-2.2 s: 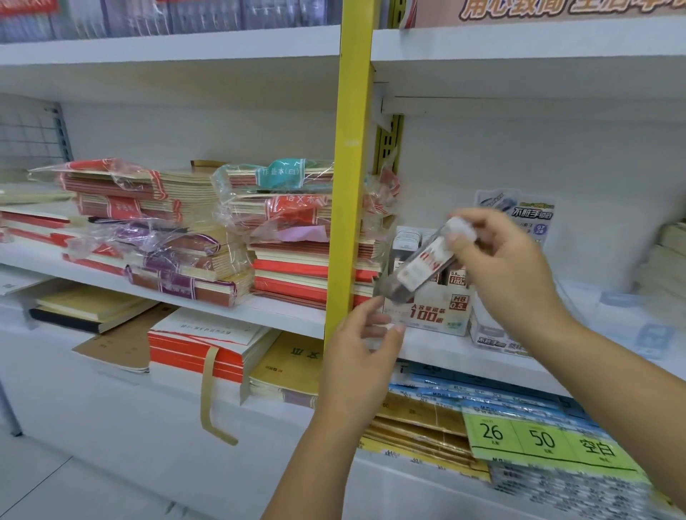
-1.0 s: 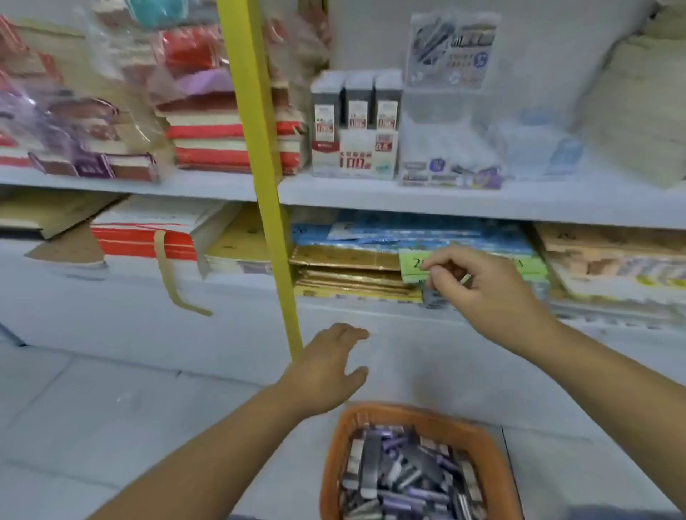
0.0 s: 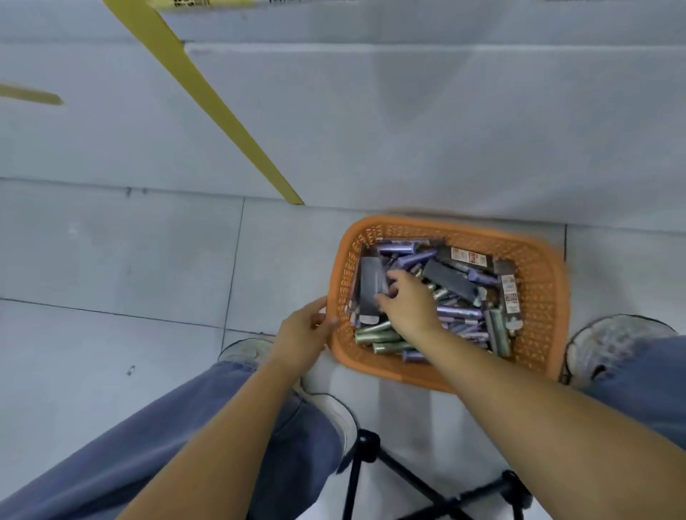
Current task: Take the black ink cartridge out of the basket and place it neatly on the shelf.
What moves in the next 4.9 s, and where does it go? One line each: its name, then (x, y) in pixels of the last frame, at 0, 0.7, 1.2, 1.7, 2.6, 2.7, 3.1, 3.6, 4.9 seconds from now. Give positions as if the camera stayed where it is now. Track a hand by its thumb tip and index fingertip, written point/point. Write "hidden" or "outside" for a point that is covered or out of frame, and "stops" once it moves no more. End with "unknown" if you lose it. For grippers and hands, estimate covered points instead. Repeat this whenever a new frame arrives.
black refill case with white cap: (371, 287) (361, 278) (361, 285) (364, 289) (376, 290) (386, 295) (555, 320) hidden hidden
left hand: (336, 315)/(343, 298) (338, 312)/(341, 295) (336, 312)/(340, 295) (335, 313)/(338, 295) (348, 297)/(340, 271) (368, 293)/(353, 251) (491, 253)/(459, 209) unknown
right hand: (374, 294)/(384, 276) (355, 291)/(361, 269) (348, 299)/(358, 277) (352, 297)/(358, 283) (360, 303)/(372, 274) (374, 311)/(380, 279) (505, 311)/(535, 200) unknown

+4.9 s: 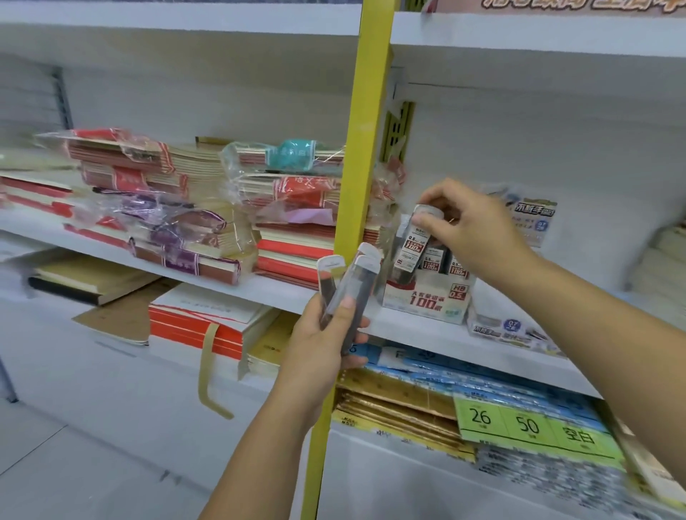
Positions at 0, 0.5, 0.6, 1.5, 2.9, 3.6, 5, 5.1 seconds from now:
black refill case with white cap: (413, 247) (418, 233) (412, 250) (405, 258) stops
black refill case with white cap: (355, 300) (352, 300) (355, 299) (406, 307) (435, 264) (442, 245) hidden hidden
black refill case with white cap: hidden hidden hidden hidden (396, 294) (451, 266) (440, 244) (440, 244)
black refill case with white cap: (329, 287) (325, 289) (329, 288) (378, 296) (361, 299) (380, 309) (450, 266) (471, 228)
left hand: (346, 293)/(349, 286) (344, 298)/(345, 284) (346, 298)/(347, 284) (396, 310)/(403, 298) (376, 304)/(380, 289) (388, 316)/(397, 309) (414, 322)/(399, 277) (416, 322)/(393, 275)
right hand: (413, 214)/(418, 206) (415, 206)/(421, 197) (407, 221)/(410, 212) (419, 279)/(427, 257) (446, 241)/(441, 217) (471, 241)/(471, 230) (469, 238)/(477, 220) (491, 212)/(500, 199)

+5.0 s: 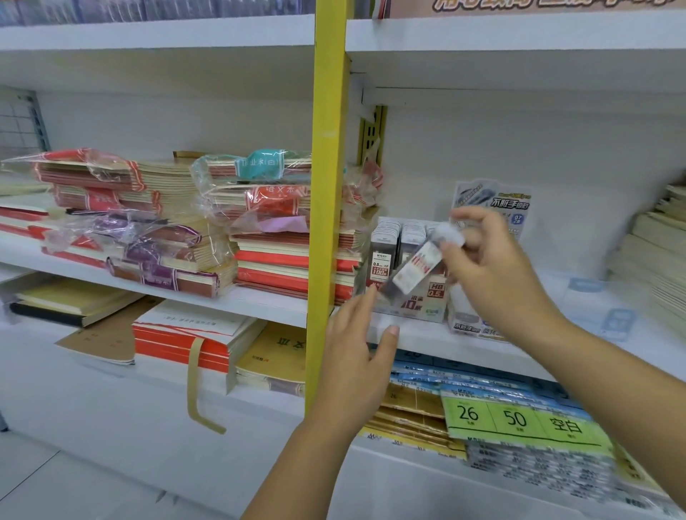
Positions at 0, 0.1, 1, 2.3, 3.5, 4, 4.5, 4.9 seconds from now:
black refill case with white cap: (419, 266) (436, 227) (410, 269) stops
left hand: (392, 323)/(375, 280) (394, 323)/(370, 278) (414, 444)/(417, 407) outside outside outside outside outside
right hand: (438, 236)/(444, 218) (457, 210)/(464, 197) (492, 384)/(475, 371) outside outside outside outside outside

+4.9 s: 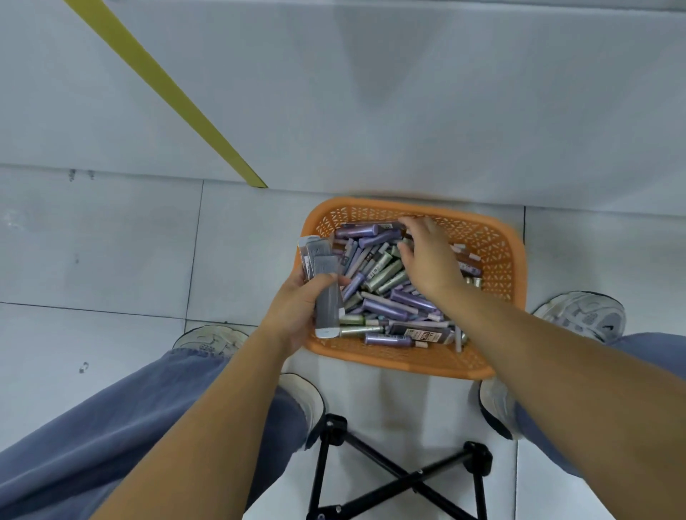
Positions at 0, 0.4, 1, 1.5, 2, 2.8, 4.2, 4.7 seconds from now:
black refill case with white cap: (386, 226) (357, 234) (419, 322) (405, 326) (381, 227) hidden hidden hidden
black refill case with white cap: (419, 332) (419, 332) (419, 333) (405, 331) (372, 269) hidden hidden hidden
black refill case with white cap: (327, 296) (314, 297) (338, 309) (346, 314) (332, 262) hidden hidden hidden
black refill case with white cap: (317, 277) (304, 279) (325, 290) (335, 295) (306, 225) hidden hidden hidden
left hand: (335, 275)/(334, 257) (321, 276)/(321, 262) (346, 293)/(345, 276) (359, 304)/(354, 290) (361, 237)/(362, 213) unknown
right hand: (401, 242)/(402, 218) (381, 241)/(382, 226) (451, 321)/(441, 318) (420, 332)/(420, 319) (384, 268)/(380, 225) unknown

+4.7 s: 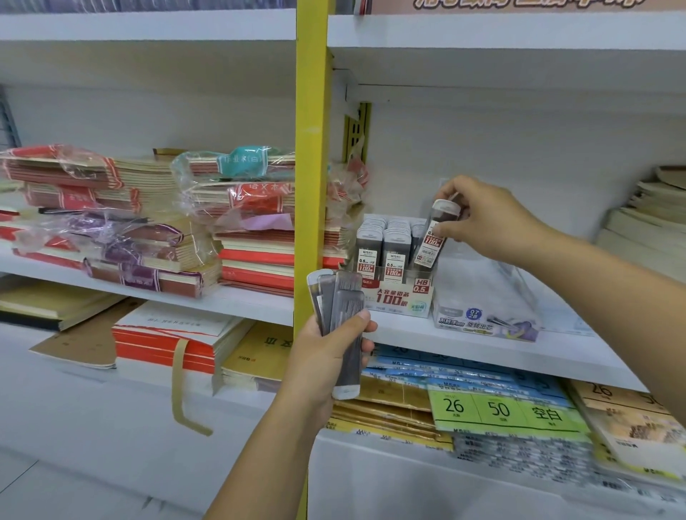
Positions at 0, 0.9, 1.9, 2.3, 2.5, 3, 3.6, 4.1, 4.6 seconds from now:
black refill case with white cap: (434, 238) (425, 265) (425, 265) (425, 265) (425, 265) hidden hidden hidden hidden
black refill case with white cap: (347, 336) (382, 358) (408, 337) (415, 343) (459, 255) (426, 261) (431, 263) stops
black refill case with white cap: (329, 309) (363, 330) (359, 322) (352, 308) (342, 302) (349, 308) (391, 329) (403, 331) (430, 318)
black refill case with white cap: hidden hidden (336, 325) (327, 313) (318, 308) (325, 310) (367, 330) (340, 324) (350, 319)
left hand: (365, 309)/(357, 302) (409, 344)/(394, 328) (381, 348)/(363, 323) (371, 328)/(356, 305) (362, 318)/(346, 300) (368, 324)/(351, 306) (407, 358)/(392, 339) (375, 340)/(367, 322) (369, 322)/(379, 319)
right hand: (431, 230)/(434, 206) (392, 320)/(394, 305) (423, 323)/(431, 311) (417, 339)/(404, 310) (453, 261)/(457, 193) (426, 249)/(423, 226) (391, 309)/(392, 303) (422, 346)/(428, 336) (421, 320)/(413, 258)

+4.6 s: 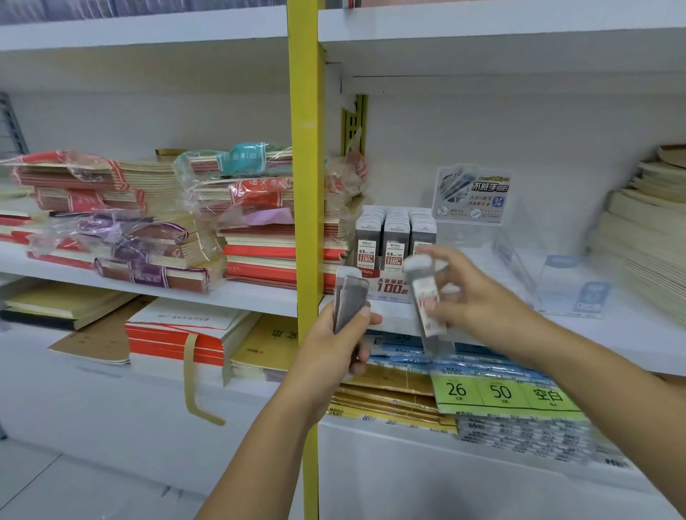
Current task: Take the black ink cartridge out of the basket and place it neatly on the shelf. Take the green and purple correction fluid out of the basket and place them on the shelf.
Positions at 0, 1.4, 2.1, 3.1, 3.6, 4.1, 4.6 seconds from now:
black refill case with white cap: (428, 305) (425, 255) (425, 255) hidden hidden hidden hidden
black refill case with white cap: (350, 308) (400, 320) (428, 356) (423, 254) stops
black refill case with white cap: hidden (380, 318) (362, 312) (360, 303) (391, 306) (408, 226) (395, 252)
left hand: (369, 310)/(378, 307) (400, 319)/(405, 316) (395, 332)/(386, 310) (368, 304)/(379, 297) (398, 311)/(406, 308) (391, 311)/(373, 265) (392, 315)/(375, 269)
right hand: (420, 306)/(409, 246) (416, 292)/(412, 282) (418, 352)/(418, 329) (422, 247)/(426, 220) (395, 285)/(387, 267) (415, 208)/(407, 187) (404, 236)/(394, 219)

